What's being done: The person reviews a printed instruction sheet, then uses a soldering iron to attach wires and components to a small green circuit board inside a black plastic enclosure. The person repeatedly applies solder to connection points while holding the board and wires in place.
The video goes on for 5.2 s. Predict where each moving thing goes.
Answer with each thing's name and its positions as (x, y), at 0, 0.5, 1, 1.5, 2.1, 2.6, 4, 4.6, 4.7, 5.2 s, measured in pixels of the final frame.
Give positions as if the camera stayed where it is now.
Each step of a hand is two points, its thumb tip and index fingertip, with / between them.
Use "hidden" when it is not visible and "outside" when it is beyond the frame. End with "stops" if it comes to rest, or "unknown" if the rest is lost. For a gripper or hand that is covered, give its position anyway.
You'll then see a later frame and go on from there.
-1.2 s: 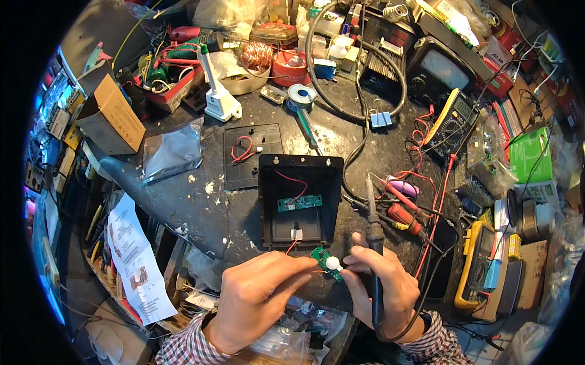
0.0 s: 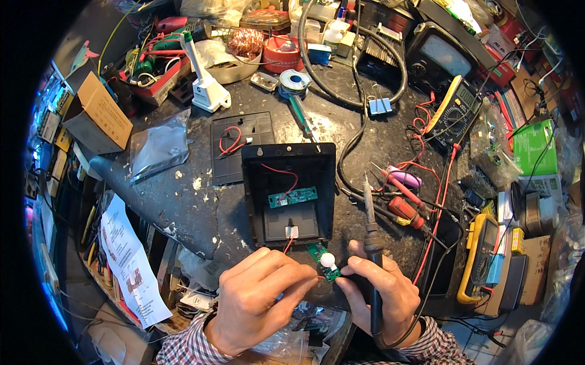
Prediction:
soldering iron: (374, 246) (375, 248) (370, 247) (393, 267) (383, 315) (376, 313) (371, 314) (393, 315) (391, 315) (380, 276)
right hand: (343, 280)/(356, 257) (342, 281)/(353, 257) (339, 281)/(351, 257) (366, 297)/(385, 276) (374, 330)/(397, 309) (365, 323)/(383, 307) (371, 324)/(376, 312) (392, 338)/(407, 314) (390, 337)/(405, 313) (361, 303)/(361, 285)

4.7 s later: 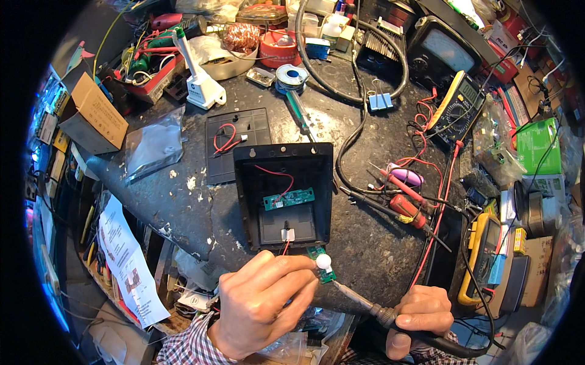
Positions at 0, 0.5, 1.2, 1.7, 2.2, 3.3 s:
soldering iron: (390, 319) (379, 279) (355, 277) (354, 276) (399, 299) (376, 315)
left hand: (311, 283)/(310, 277) (309, 282)/(309, 276) (293, 296)/(305, 281) (309, 291)/(308, 283) (309, 286)/(306, 281) (311, 285)/(310, 278)
right hand: (389, 342)/(404, 318) (360, 306)/(359, 288) (349, 305)/(334, 284) (348, 305)/(335, 283) (390, 334)/(412, 298) (371, 335)/(393, 314)

